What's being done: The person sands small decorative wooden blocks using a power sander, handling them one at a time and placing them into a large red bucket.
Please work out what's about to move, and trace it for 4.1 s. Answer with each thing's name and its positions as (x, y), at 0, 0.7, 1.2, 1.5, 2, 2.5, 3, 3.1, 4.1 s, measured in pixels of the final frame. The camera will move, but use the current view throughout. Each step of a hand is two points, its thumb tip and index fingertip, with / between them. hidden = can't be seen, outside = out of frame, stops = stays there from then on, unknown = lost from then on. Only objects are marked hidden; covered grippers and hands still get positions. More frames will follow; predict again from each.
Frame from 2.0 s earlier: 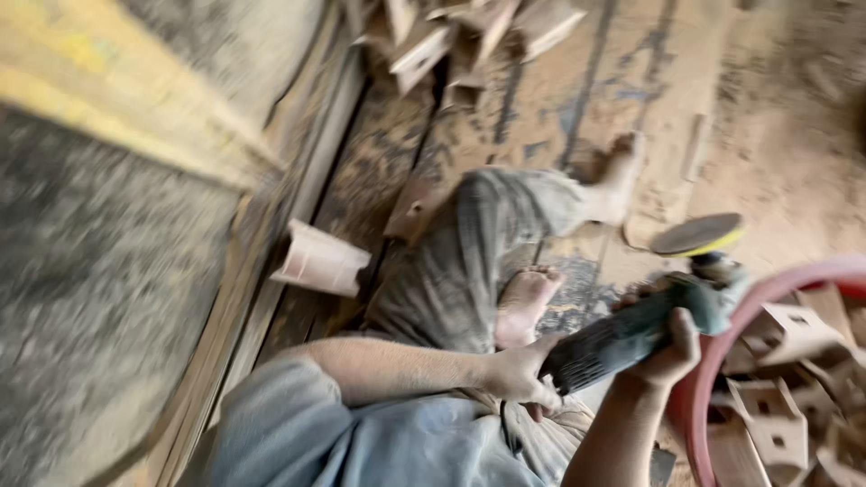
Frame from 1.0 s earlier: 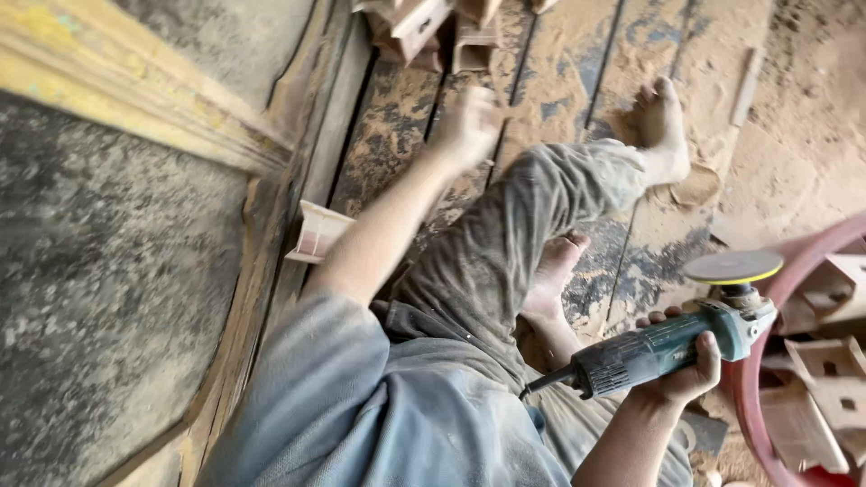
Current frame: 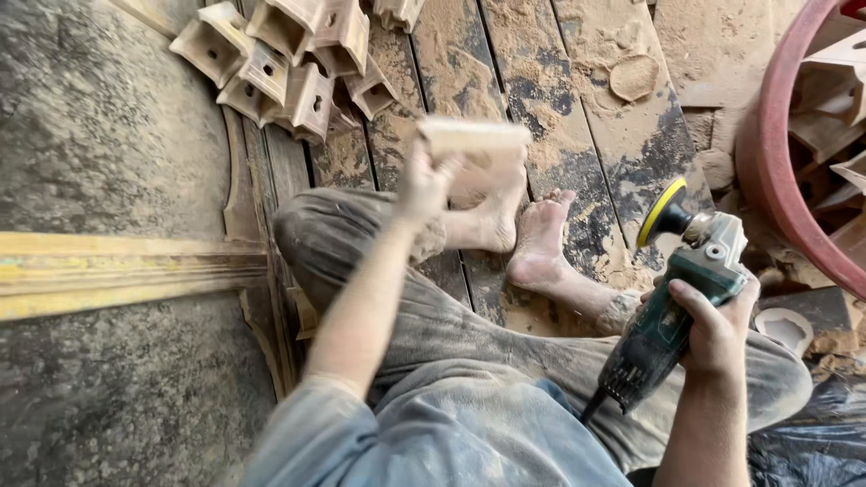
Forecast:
green power sander with yellow disc: (673, 300) (619, 260) (558, 225) (566, 226) (621, 250) (575, 239) (594, 254) (561, 251) (602, 264)
carved hollow wooden block: (474, 160) (529, 202) (509, 183) (508, 183) (532, 198) (521, 191) (525, 206) (530, 205) (533, 212)
left hand: (458, 153)/(457, 126) (520, 235)/(504, 196) (524, 236)/(524, 224) (531, 238)/(529, 219) (526, 240)/(528, 221) (530, 243)/(527, 226) (527, 251)/(521, 241) (521, 250)/(516, 243) (524, 253)/(515, 248)
right hand: (675, 283)/(723, 271) (596, 256)/(649, 223) (536, 230)/(575, 190) (546, 228)/(586, 193) (605, 240)/(656, 224) (552, 248)/(595, 212) (566, 260)/(612, 230) (545, 258)/(582, 220) (574, 269)/(615, 236)

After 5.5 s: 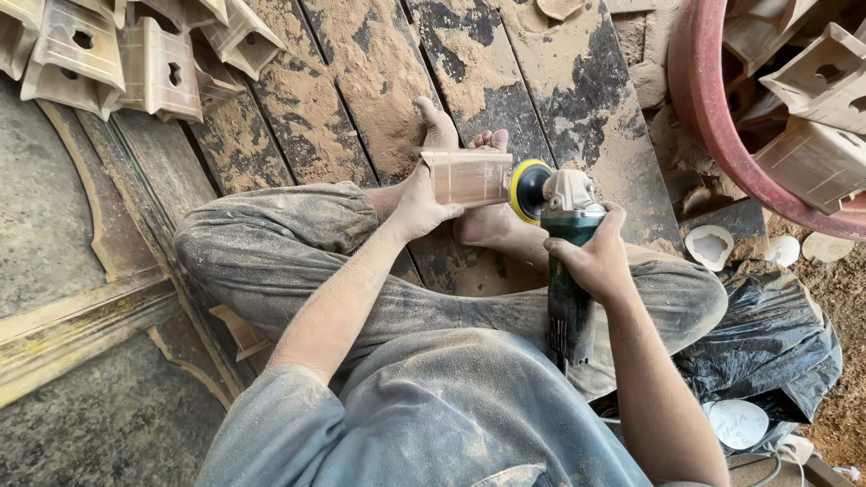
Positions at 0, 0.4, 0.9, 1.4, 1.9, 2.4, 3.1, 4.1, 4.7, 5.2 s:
green power sander with yellow disc: (570, 237) (513, 210) (535, 204) (493, 221) (554, 219) (545, 227) (547, 236) (579, 247) (537, 219) (519, 211)
carved hollow wooden block: (468, 179) (444, 160) (451, 166) (448, 165) (462, 174) (459, 181) (461, 186) (465, 194) (456, 164) (441, 163)
left hand: (467, 193)/(449, 164) (467, 200)/(457, 173) (467, 197)/(459, 175) (465, 209)/(456, 191) (463, 210)/(454, 197) (461, 217)/(448, 206) (460, 220)/(446, 210) (462, 215)/(454, 179) (469, 201)/(467, 166) (467, 201)/(466, 180)
right hand: (549, 239)/(600, 207) (489, 215)/(532, 168) (514, 207)/(558, 170) (474, 233)/(510, 180) (532, 222)/(580, 188) (520, 236)/(565, 200) (522, 246)/(565, 205) (558, 245)/(612, 219) (513, 223)/(560, 176) (500, 216)/(541, 173)

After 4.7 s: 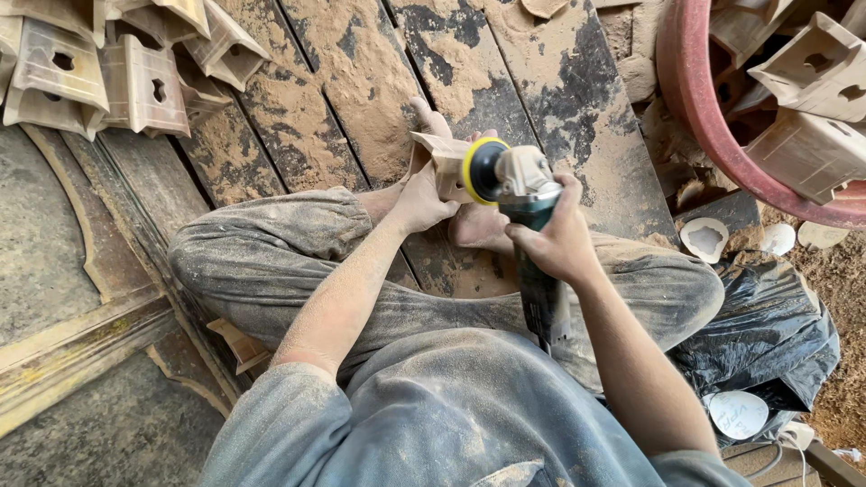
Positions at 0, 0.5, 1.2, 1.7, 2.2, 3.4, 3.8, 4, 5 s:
green power sander with yellow disc: (532, 219) (514, 211) (495, 223) (547, 221) (533, 219) (511, 237) (576, 244) (568, 248) (528, 207)
carved hollow wooden block: (449, 165) (434, 165) (449, 162) (448, 167) (433, 165) (451, 178) (458, 185) (457, 185) (447, 169)
left hand: (464, 202)/(460, 167) (461, 202)/(459, 181) (458, 213)/(453, 202) (460, 215)/(438, 206) (450, 209)/(444, 190) (446, 217)/(444, 213) (456, 228)/(450, 195) (457, 211)/(440, 168) (457, 207)/(457, 178)
right hand: (508, 224)/(553, 175) (494, 217)/(535, 172) (471, 236)/(512, 183) (527, 231)/(569, 198) (516, 244)/(549, 220) (491, 263)/(522, 214) (552, 250)/(599, 223) (545, 251)/(594, 222) (503, 219)/(548, 178)

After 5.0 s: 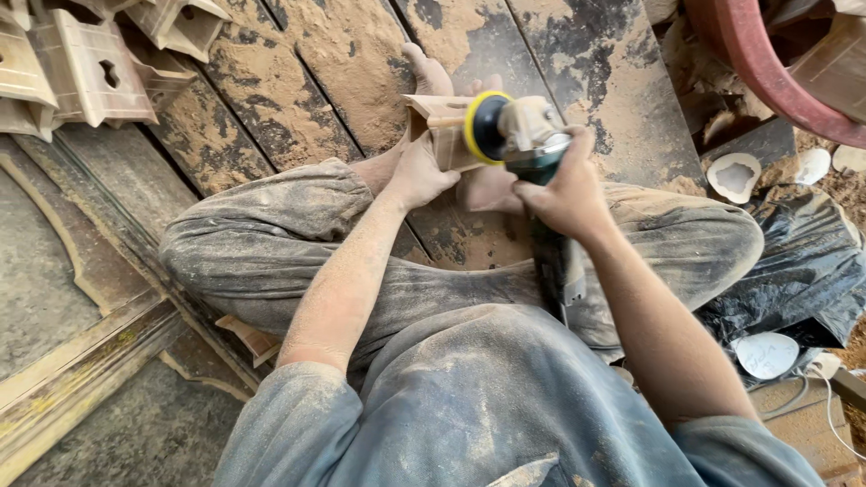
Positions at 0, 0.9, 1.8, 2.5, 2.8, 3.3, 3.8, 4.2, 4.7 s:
green power sander with yellow disc: (541, 169) (585, 189) (525, 218) (597, 208) (594, 212) (609, 212) (601, 220) (610, 217) (623, 224)
carved hollow wooden block: (447, 131) (463, 145) (462, 146) (461, 149) (459, 143) (365, 96) outside (141, 68) hidden
carved hollow wooden block: (249, 338) (249, 338) (249, 338) (249, 338) (249, 338) (249, 338) (249, 338) (249, 338) (285, 346)
left hand: (461, 174)/(458, 140) (464, 185)/(453, 170) (460, 187)/(452, 184) (460, 191)/(449, 153) (458, 196)/(447, 158) (352, 145)/(339, 115) outside (244, 308)/(236, 290) (339, 341)/(287, 303)
right hand: (514, 186)/(561, 134) (563, 193)/(618, 156) (506, 250)/(540, 190) (573, 214)/(630, 178) (570, 218)/(630, 179) (584, 223)/(642, 181) (577, 233)/(630, 189) (585, 227)/(635, 186) (599, 231)/(649, 193)

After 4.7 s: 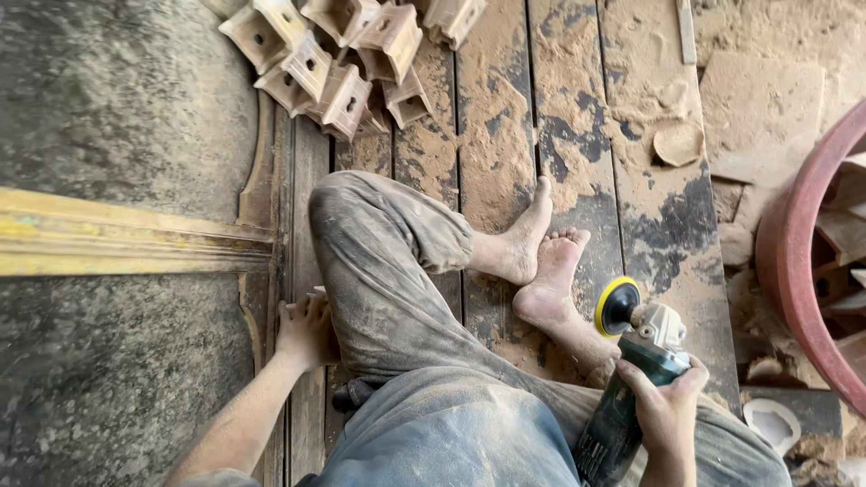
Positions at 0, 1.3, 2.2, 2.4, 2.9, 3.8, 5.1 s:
green power sander with yellow disc: (647, 371) (673, 376) (646, 367) (640, 367) (622, 348) (564, 278) (616, 314)
carved hollow wooden block: hidden (377, 206) (405, 170) stops
carved hollow wooden block: (319, 325) (507, 287) (509, 284) (516, 260) (518, 252) (508, 229) (531, 255)
left hand: (352, 355)/(337, 299) (395, 238)/(402, 182) (501, 332)/(483, 291) (526, 283)/(524, 284) (526, 249)/(515, 246) (531, 276)/(528, 259) (527, 288)/(519, 276)
right hand: (624, 364)/(677, 358) (648, 368)/(711, 367) (621, 361)/(685, 353) (616, 364)/(677, 354) (595, 337)/(662, 328) (544, 277)/(592, 252) (598, 308)/(647, 299)

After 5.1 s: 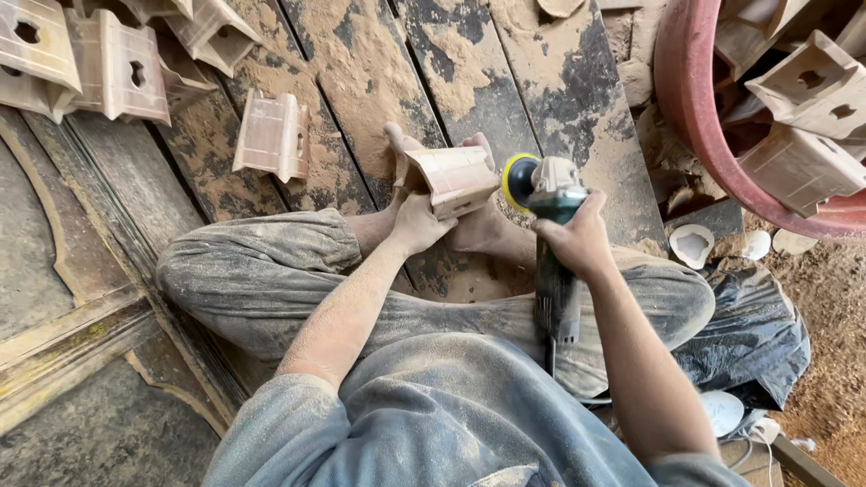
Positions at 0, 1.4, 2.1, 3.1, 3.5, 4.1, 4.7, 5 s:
green power sander with yellow disc: (556, 223) (557, 227) (569, 236) (479, 206) (523, 208) (483, 230) (534, 239) (504, 246)
carved hollow wooden block: (452, 180) (457, 186) (454, 194) (415, 162) (440, 168) (426, 158) (452, 182) (449, 182)
left hand: (460, 218)/(447, 207) (461, 220)/(446, 208) (472, 250)/(448, 190) (453, 205)/(453, 193) (453, 208)/(447, 182) (459, 216)/(453, 205) (457, 222)/(443, 204) (449, 220)/(443, 218)
right hand: (538, 224)/(581, 196) (537, 231)/(582, 198) (545, 235)/(595, 210) (458, 216)/(494, 163) (504, 215)/(546, 175) (454, 244)/(495, 186) (513, 249)/(557, 207) (483, 263)/(512, 212)

